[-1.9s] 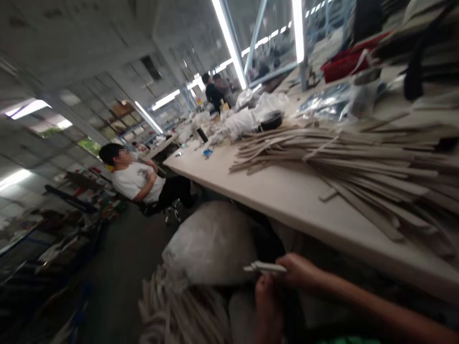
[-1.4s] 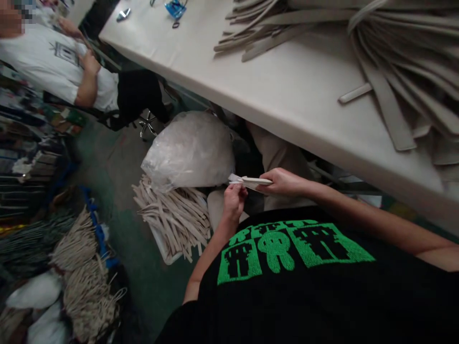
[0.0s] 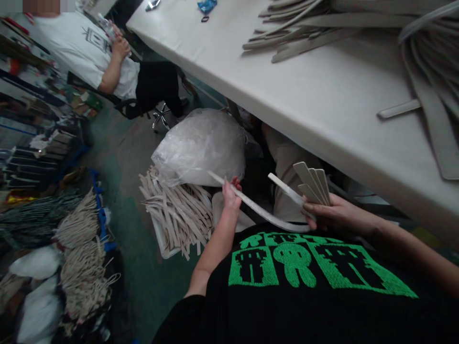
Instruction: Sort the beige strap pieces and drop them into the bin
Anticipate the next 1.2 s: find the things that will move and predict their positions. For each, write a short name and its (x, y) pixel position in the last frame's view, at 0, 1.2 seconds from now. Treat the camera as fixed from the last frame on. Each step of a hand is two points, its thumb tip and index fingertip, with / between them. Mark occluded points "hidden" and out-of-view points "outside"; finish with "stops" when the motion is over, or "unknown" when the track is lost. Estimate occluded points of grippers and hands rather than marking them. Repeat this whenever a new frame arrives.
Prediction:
bunch of beige strap pieces: (313, 187) (262, 175)
right hand: (311, 206)/(318, 220) (271, 189)/(276, 194)

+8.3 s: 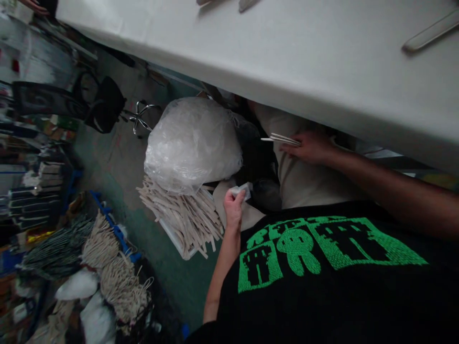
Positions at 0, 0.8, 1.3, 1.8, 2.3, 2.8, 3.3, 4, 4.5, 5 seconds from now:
bunch of beige strap pieces: hidden (264, 184) (264, 155) (287, 150) (262, 146) (270, 135) (257, 155) (271, 162) (255, 163) (258, 162)
small white cloth: (242, 191) (234, 186) (253, 178) (251, 200) (261, 181) (265, 174) (261, 180) (234, 167) (243, 170) (231, 171)
left hand: (255, 191)/(251, 194) (251, 190)/(250, 186) (268, 196)/(270, 193) (245, 184)/(248, 174) (243, 195)/(247, 179) unknown

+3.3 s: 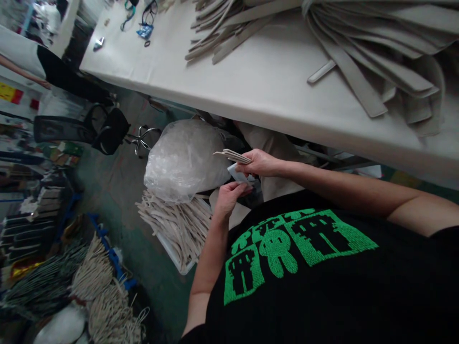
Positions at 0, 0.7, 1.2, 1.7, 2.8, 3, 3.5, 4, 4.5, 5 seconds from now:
bunch of beige strap pieces: (237, 157) (248, 162) (238, 165) (240, 164) (240, 177) (250, 154) (244, 165) (239, 175) (233, 170) (238, 170)
small white cloth: (242, 177) (222, 170) (230, 173) (220, 174) (233, 175) (231, 177) (223, 177) (215, 176) (215, 167) (222, 168)
left hand: (260, 184)/(260, 186) (231, 170)/(235, 171) (236, 170)/(240, 171) (231, 172)/(235, 172) (242, 176)/(245, 171) (246, 172)/(250, 175) unknown
right hand: (246, 171)/(251, 172) (252, 175)/(260, 178) (251, 170)/(255, 172) (251, 175)/(259, 179) (255, 181)/(263, 187) (254, 165)/(260, 175) unknown

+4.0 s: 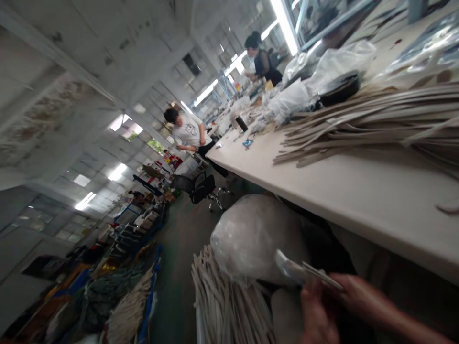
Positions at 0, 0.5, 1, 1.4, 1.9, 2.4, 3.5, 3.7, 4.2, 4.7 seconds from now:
bunch of beige strap pieces: (316, 276) (308, 266) (315, 269) (315, 276) (315, 278) (306, 268) (331, 289) (326, 283) (316, 271) (331, 287)
small white cloth: (285, 265) (286, 252) (294, 257) (289, 260) (282, 260) (292, 260) (289, 257) (293, 257) (303, 272) (282, 258)
left hand: (331, 278)/(335, 280) (321, 272)/(326, 278) (317, 273)/(322, 275) (310, 270)/(314, 270) (307, 271)/(312, 271) (309, 267)/(312, 273) (313, 264)/(313, 266) (325, 272)/(326, 274) (326, 274)/(327, 277) (299, 259)/(300, 259)
right hand: (334, 284)/(340, 298) (330, 284)/(345, 301) (333, 287)/(347, 305) (334, 292)/(349, 309) (334, 293)/(349, 310) (323, 284)/(334, 299) (354, 313)/(373, 334) (346, 300)/(362, 319) (336, 289)/(349, 305) (357, 309)/(375, 328)

